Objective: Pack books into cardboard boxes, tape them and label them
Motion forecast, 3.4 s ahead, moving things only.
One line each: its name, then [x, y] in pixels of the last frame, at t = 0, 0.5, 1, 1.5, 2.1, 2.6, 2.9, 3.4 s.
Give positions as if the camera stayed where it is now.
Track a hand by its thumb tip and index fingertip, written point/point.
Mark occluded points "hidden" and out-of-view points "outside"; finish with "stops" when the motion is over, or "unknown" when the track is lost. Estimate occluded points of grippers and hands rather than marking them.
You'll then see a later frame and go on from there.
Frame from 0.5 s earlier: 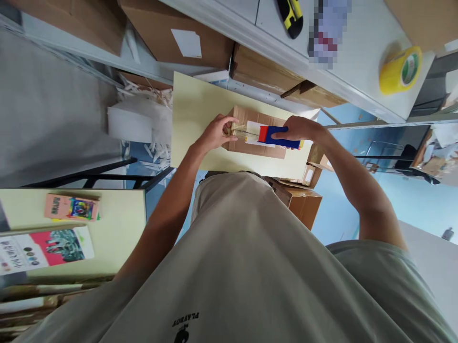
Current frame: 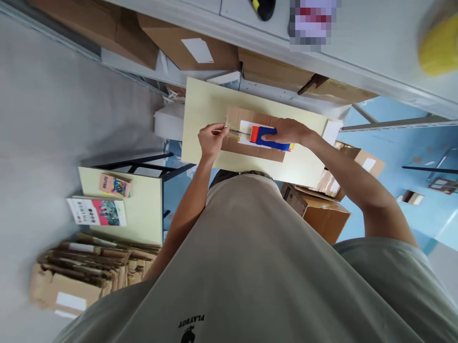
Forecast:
small cardboard box: [252, 135] [256, 135] [253, 132] [261, 137] [251, 141] [238, 137] stops
blue and orange tape dispenser: [297, 144] [320, 151] [299, 148] [297, 136] [288, 157] [273, 170] [273, 186] [279, 186]
left hand: [228, 127]/[226, 127] [226, 127]/[223, 125] [223, 127]/[221, 124] [229, 126]/[222, 134] [225, 157]/[225, 158] [235, 173]/[233, 168] [255, 194]/[253, 185] [266, 190]/[264, 189]

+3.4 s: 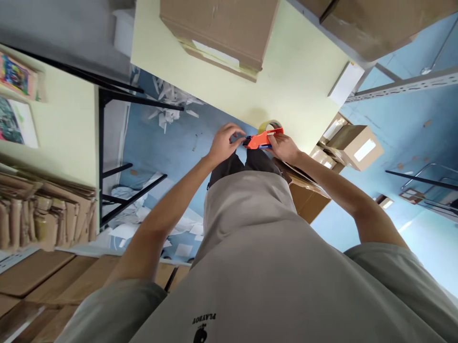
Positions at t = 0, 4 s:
small cardboard box: [218, 30] [205, 30]
blue and orange tape dispenser: [264, 138] [243, 93]
left hand: [247, 137]/[245, 136] [209, 28]/outside
right hand: [261, 147]/[264, 137] [247, 101]/[243, 95]

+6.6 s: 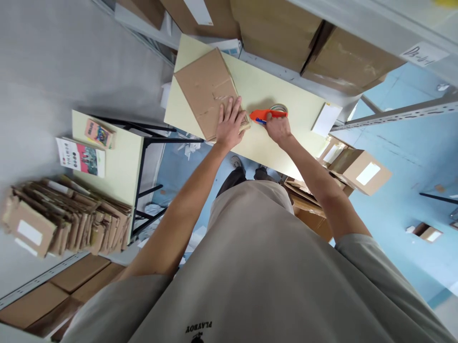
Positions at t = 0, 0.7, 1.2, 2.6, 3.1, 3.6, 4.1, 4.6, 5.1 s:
small cardboard box: [210, 93] [207, 93] [207, 96] [204, 84] [218, 103] [238, 99] [240, 109] [235, 110] [248, 103]
blue and orange tape dispenser: [268, 115] [264, 109] [261, 105] outside outside stops
left hand: [252, 136]/[250, 113] [251, 130]/[248, 107] [246, 130]/[251, 110] [274, 69]/[277, 41] [226, 59]/[215, 70] [212, 94]/[212, 105] [221, 104]/[214, 115] [214, 108]/[218, 108] [213, 122]/[216, 113]

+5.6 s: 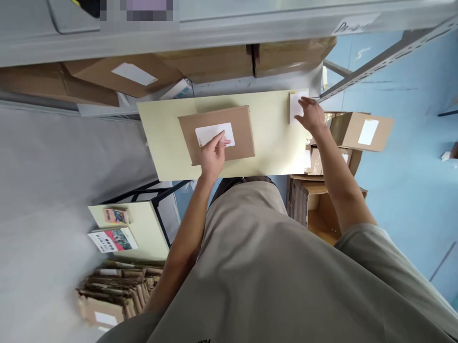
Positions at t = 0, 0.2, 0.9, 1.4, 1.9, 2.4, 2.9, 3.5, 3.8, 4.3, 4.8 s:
white label sheet: [298, 107] [298, 107] [298, 107] [298, 107] [298, 107] [301, 87] [299, 84] [300, 83] [301, 90] [301, 102] [304, 107]
left hand: [223, 138]/[226, 132] [258, 135]/[262, 128] [280, 133]/[285, 130] [278, 135]/[284, 133] [277, 133]/[282, 125] [296, 119]/[296, 103] [302, 120]/[294, 98] [306, 120]/[294, 102] [292, 92]/[291, 92] [299, 104]/[303, 95] [304, 127]/[304, 93]
right hand: [290, 116]/[294, 101] [284, 113]/[289, 93] [291, 94]/[288, 95] [286, 122]/[286, 112] [293, 100]/[294, 101] [305, 66]/[303, 67] [304, 61]/[303, 62] [304, 60]/[303, 60] [300, 71]/[297, 79] [290, 116]/[303, 108] [291, 119]/[300, 109]

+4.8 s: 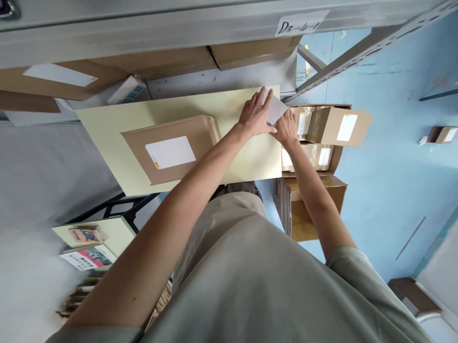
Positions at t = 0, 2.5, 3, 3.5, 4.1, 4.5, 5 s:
white label sheet: [276, 109] [197, 127] [117, 201] [13, 216] outside hidden hidden
left hand: [277, 133]/[275, 92] [180, 113]/[179, 128] [123, 169]/[136, 175] [51, 185]/[86, 179] outside/[63, 198] outside unknown
right hand: [264, 122]/[274, 108] [222, 93]/[235, 111] [163, 178]/[194, 175] [100, 191]/[134, 179] [82, 204]/[81, 189] outside unknown

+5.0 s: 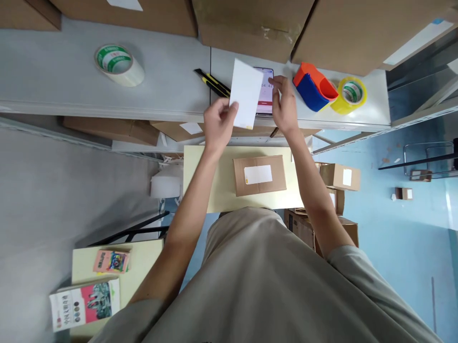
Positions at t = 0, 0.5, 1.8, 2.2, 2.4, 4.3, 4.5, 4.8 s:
white label sheet: [245, 94] [228, 187] [193, 190] [192, 185] [194, 183] [169, 178] [127, 188] [106, 197]
label backing paper: hidden hidden hidden hidden hidden [219, 177] [208, 171] [162, 155]
left hand: [242, 98]/[234, 112] [224, 185]/[222, 185] [191, 193]/[201, 183] [189, 187]/[200, 179] [189, 186]/[201, 177] [146, 179]/[161, 186] [114, 190]/[137, 194] [95, 198]/[117, 197]
right hand: [268, 85]/[265, 83] [231, 179]/[238, 180] [193, 193]/[205, 191] [191, 188]/[203, 187] [192, 185]/[204, 185] [229, 182]/[239, 183] [208, 181]/[215, 179] [165, 156]/[171, 160]

